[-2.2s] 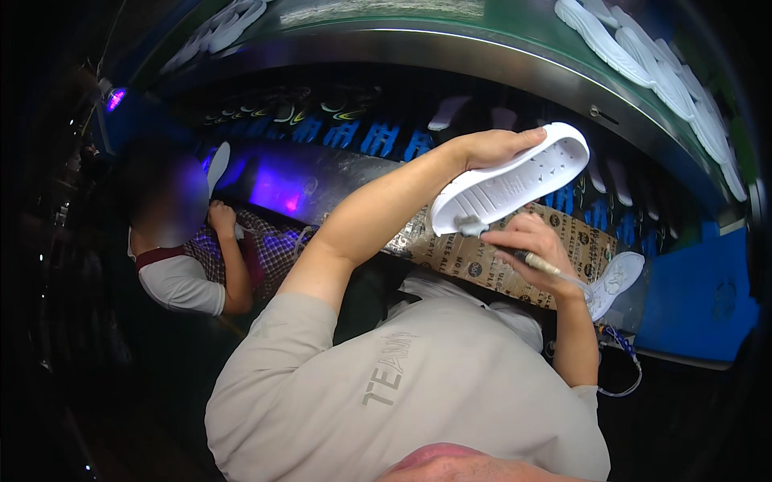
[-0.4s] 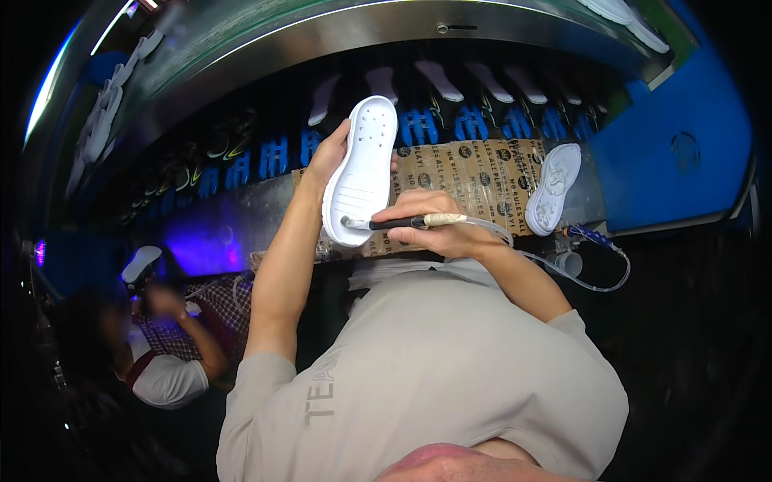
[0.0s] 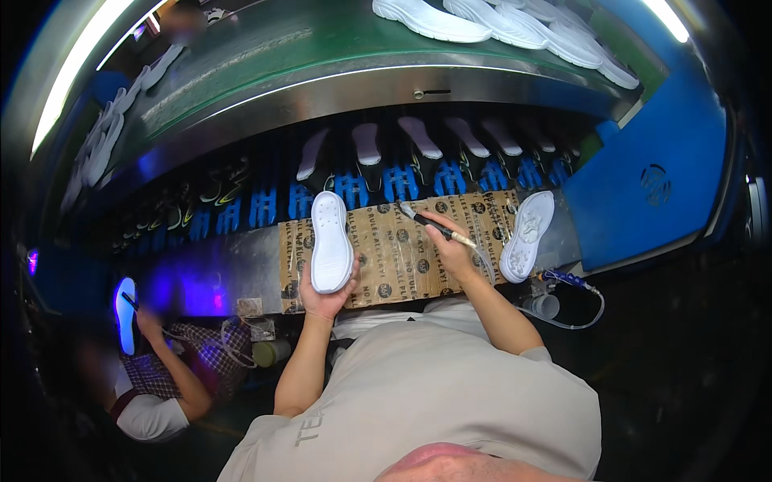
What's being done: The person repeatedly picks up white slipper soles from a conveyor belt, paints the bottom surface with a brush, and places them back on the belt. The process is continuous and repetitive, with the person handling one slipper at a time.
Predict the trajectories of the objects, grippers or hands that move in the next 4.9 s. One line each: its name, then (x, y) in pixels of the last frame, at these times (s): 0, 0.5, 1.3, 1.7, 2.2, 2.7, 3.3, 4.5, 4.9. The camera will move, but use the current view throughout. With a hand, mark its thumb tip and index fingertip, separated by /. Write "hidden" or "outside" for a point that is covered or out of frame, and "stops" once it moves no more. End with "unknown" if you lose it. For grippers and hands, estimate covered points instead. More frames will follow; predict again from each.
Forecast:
glue brush with hose: (434, 225) (443, 237) (445, 242) (441, 243) (438, 234) (435, 230) (377, 232) (381, 283) (394, 251)
white slipper sole: (330, 241) (363, 51) (452, 20) stops
white slipper sole: hidden hidden hidden (103, 145) (171, 110) (358, 273) (359, 253) (360, 196) (366, 219)
left hand: (306, 258)/(339, 245) (303, 65)/(376, 59) (141, 123)/(122, 136) (110, 164)/(95, 178) (132, 174)/(134, 164) (321, 238)/(361, 233) (321, 227)/(359, 214) (332, 150)/(372, 167) (375, 176)/(375, 189)
right hand: (427, 228)/(424, 215) (435, 238)/(433, 227) (436, 243)/(436, 231) (433, 245)/(432, 232) (430, 235)/(429, 222) (428, 231)/(423, 222) (364, 243)/(355, 229) (375, 297)/(357, 288) (379, 274)/(363, 262)

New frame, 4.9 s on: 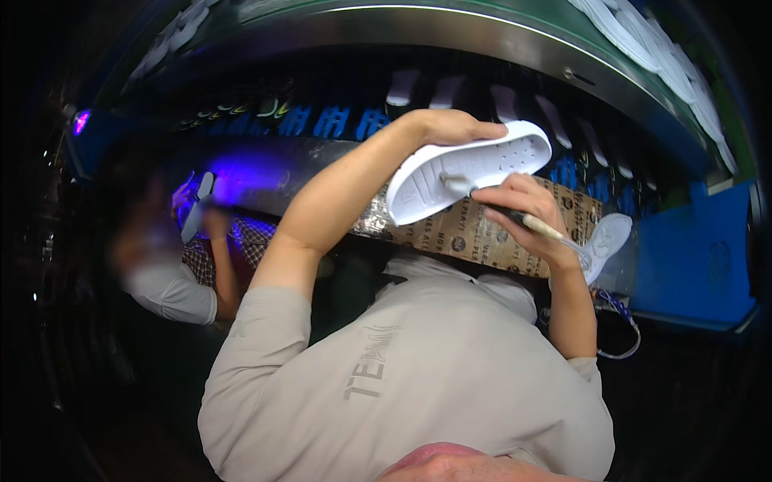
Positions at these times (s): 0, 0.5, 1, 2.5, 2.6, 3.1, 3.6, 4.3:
glue brush with hose: (507, 210) (532, 207) (551, 188) (519, 219) (519, 218) (516, 223) (512, 228) (514, 212)
white slipper sole: (468, 169) (454, 174) (442, 165) (579, 24) (576, 18) stops
left hand: (505, 131)/(492, 143) (487, 130)/(473, 145) (470, 126)/(458, 143) (559, 20)/outside (555, 8)/outside outside outside outside
right hand: (483, 226)/(474, 208) (506, 218)/(498, 199) (526, 197)/(520, 178) (512, 219)/(516, 205) (512, 217)/(516, 204) (508, 223)/(511, 208) (503, 229)/(508, 213) (506, 212)/(509, 198)

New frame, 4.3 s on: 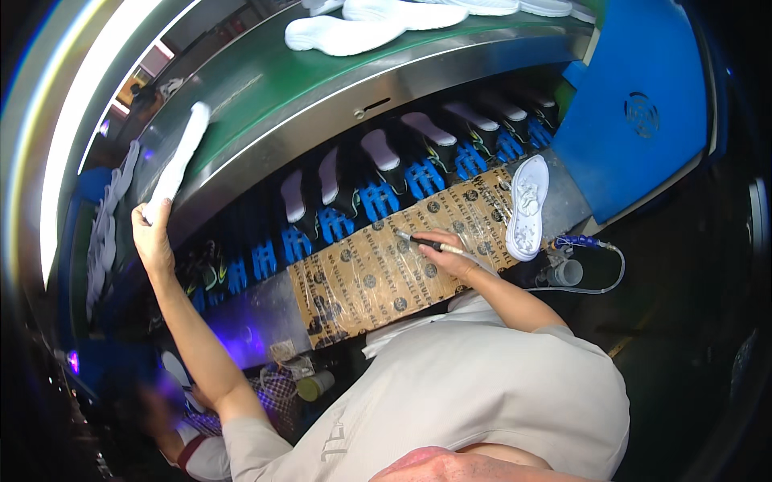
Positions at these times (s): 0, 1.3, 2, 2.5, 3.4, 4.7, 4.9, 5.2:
glue brush with hose: (429, 243) (380, 264) (393, 320) (395, 296) (417, 248) (447, 233) stops
white slipper sole: (179, 163) (356, 274) (318, 237) (361, 235) (341, 273) (339, 191) hidden hidden
left hand: (164, 196)/(159, 197) (308, 249)/(343, 225) (260, 208)/(314, 183) (349, 178)/(372, 188) (351, 215)/(361, 228) (287, 220)/(354, 186) (253, 63)/(309, 37) (222, 112)/(215, 107)
right hand: (423, 248)/(418, 235) (368, 277)/(353, 265) (386, 333)/(367, 326) (390, 311)/(374, 304) (408, 275)/(388, 266) (438, 237)/(434, 228) stops

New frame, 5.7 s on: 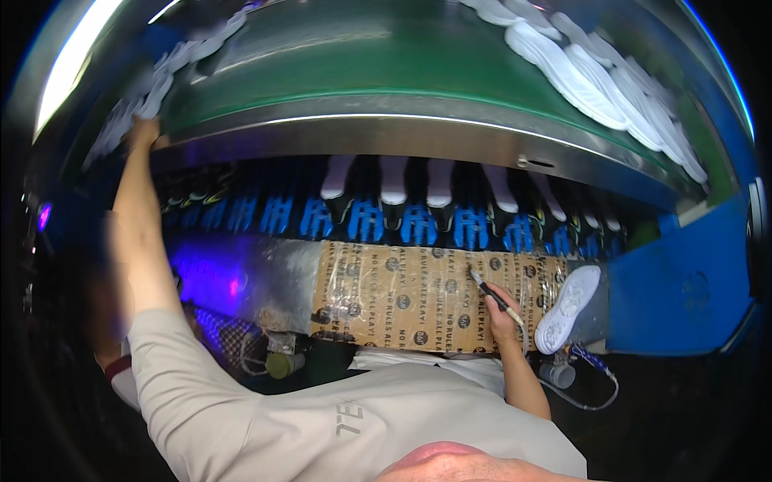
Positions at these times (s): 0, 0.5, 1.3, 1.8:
glue brush with hose: (496, 298) (493, 299) (473, 312) (472, 310)
white slipper sole: (154, 96) (173, 100) (408, 333) (443, 324)
left hand: (171, 110)/(154, 107) (169, 118)/(156, 122) (368, 285)/(419, 290) (406, 273)/(449, 267)
right hand: (491, 301)/(493, 290) (483, 298)/(485, 285) (464, 313)/(458, 300) (453, 322)/(449, 307)

